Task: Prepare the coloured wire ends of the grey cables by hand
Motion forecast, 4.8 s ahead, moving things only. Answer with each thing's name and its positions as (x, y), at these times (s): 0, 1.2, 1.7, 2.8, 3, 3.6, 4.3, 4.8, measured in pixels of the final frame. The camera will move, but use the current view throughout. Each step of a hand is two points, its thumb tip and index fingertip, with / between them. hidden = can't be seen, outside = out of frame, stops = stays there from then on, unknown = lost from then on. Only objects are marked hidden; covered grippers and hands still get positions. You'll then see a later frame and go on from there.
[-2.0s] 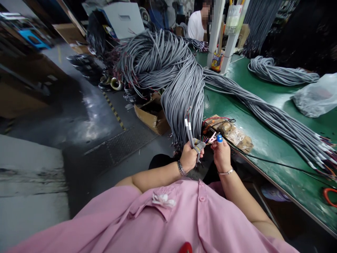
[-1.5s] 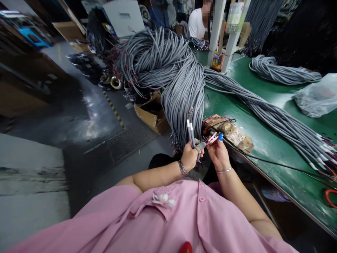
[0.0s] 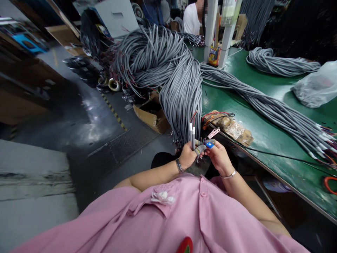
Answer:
bunch of grey cables with white sleeves and coloured wire ends: (193, 142) (193, 141) (186, 138) (193, 135) (192, 135) (192, 135) (191, 136) (189, 136)
left hand: (205, 147)/(202, 148) (206, 146)/(203, 149) (200, 142)/(197, 144) (206, 139)/(205, 143) (206, 140)/(204, 143) (206, 140)/(203, 145) (206, 139)/(203, 144) (204, 143)/(200, 145)
right hand: (207, 144)/(207, 145) (207, 143)/(207, 145) (207, 144)/(206, 144) (218, 131)/(215, 134) (218, 131)/(214, 135) (223, 129)/(214, 135) (219, 129)/(213, 131) (225, 131)/(215, 134)

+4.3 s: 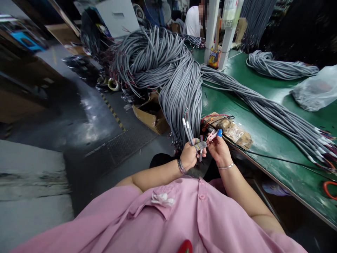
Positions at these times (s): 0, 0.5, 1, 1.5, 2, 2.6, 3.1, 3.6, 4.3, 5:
bunch of grey cables with white sleeves and coloured wire ends: (190, 138) (188, 139) (193, 137) (192, 139) (183, 139) (185, 153) (187, 161) (194, 168) (192, 157) (194, 153)
left hand: (205, 142)/(202, 147) (203, 145)/(199, 148) (205, 141)/(201, 142) (204, 143)/(200, 146) (185, 139)/(196, 143) (188, 159)/(191, 159) (190, 165)/(189, 172) (197, 176)/(199, 173) (198, 159)/(202, 154) (201, 153)/(199, 156)
right hand: (218, 131)/(213, 134) (224, 133)/(215, 137) (219, 131)/(214, 135) (224, 134)/(215, 137) (223, 144)/(219, 146) (189, 161)/(189, 163) (197, 167)/(196, 157) (198, 166)/(197, 168) (200, 161)/(200, 160) (202, 150)/(202, 150)

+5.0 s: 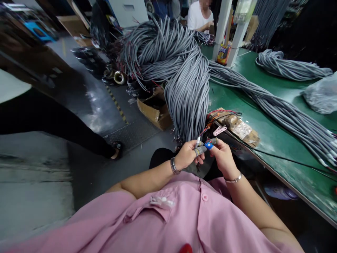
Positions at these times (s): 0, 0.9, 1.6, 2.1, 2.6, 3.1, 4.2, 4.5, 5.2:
bunch of grey cables with white sleeves and coloured wire ends: (199, 147) (193, 146) (194, 147) (193, 147) (192, 144) (193, 146) (193, 147) (194, 147) (191, 145)
left hand: (207, 148)/(204, 151) (200, 145)/(197, 148) (201, 147)/(199, 150) (200, 145)/(197, 149) (198, 144)/(197, 146) (199, 145)/(197, 148) (200, 147)/(197, 150) (201, 148)/(197, 150) (198, 145)/(196, 148)
right hand: (207, 144)/(208, 144) (205, 146)/(206, 149) (203, 144)/(204, 146) (204, 146)/(204, 148) (204, 148)/(204, 150) (204, 145)/(204, 145) (203, 146)/(205, 148) stops

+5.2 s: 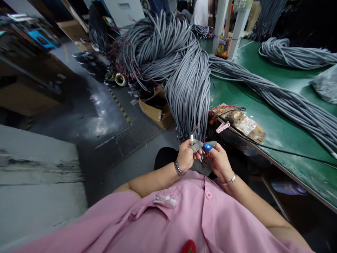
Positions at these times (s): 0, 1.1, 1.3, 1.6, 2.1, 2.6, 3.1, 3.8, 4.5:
bunch of grey cables with white sleeves and coloured wire ends: (194, 144) (195, 145) (193, 143) (198, 139) (206, 137) (206, 137) (206, 139) (206, 137) (203, 137)
left hand: (201, 143)/(199, 146) (203, 145)/(199, 149) (201, 143)/(197, 146) (207, 141)/(204, 143) (216, 140)/(213, 141) (215, 139)/(212, 140) (214, 142)/(211, 144) (213, 137)/(213, 139) (210, 137)/(210, 138)
right hand: (207, 146)/(208, 148) (209, 144)/(209, 146) (222, 139)/(221, 143) (231, 125)/(219, 130) (228, 123)/(223, 128) (228, 123)/(223, 128) (233, 123)/(222, 128) (229, 124)/(223, 127) (229, 124)/(223, 128)

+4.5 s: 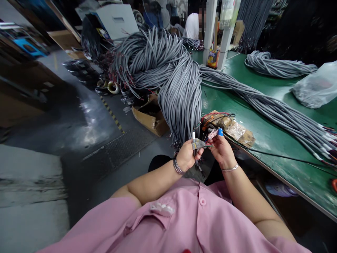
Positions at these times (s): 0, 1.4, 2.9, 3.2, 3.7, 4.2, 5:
bunch of grey cables with white sleeves and coloured wire ends: (195, 143) (193, 146) (196, 145) (195, 145) (201, 155) stops
left hand: (202, 143)/(202, 144) (201, 145)/(201, 146) (204, 143)/(204, 143) (202, 145)/(202, 146) (210, 157)/(207, 159) (208, 157)/(207, 161) (208, 156)/(206, 161)
right hand: (219, 130)/(214, 134) (219, 131)/(214, 134) (219, 128)/(214, 132) (224, 131)/(212, 135) (208, 151)/(208, 152) (218, 146)/(216, 145) (208, 150)/(207, 152)

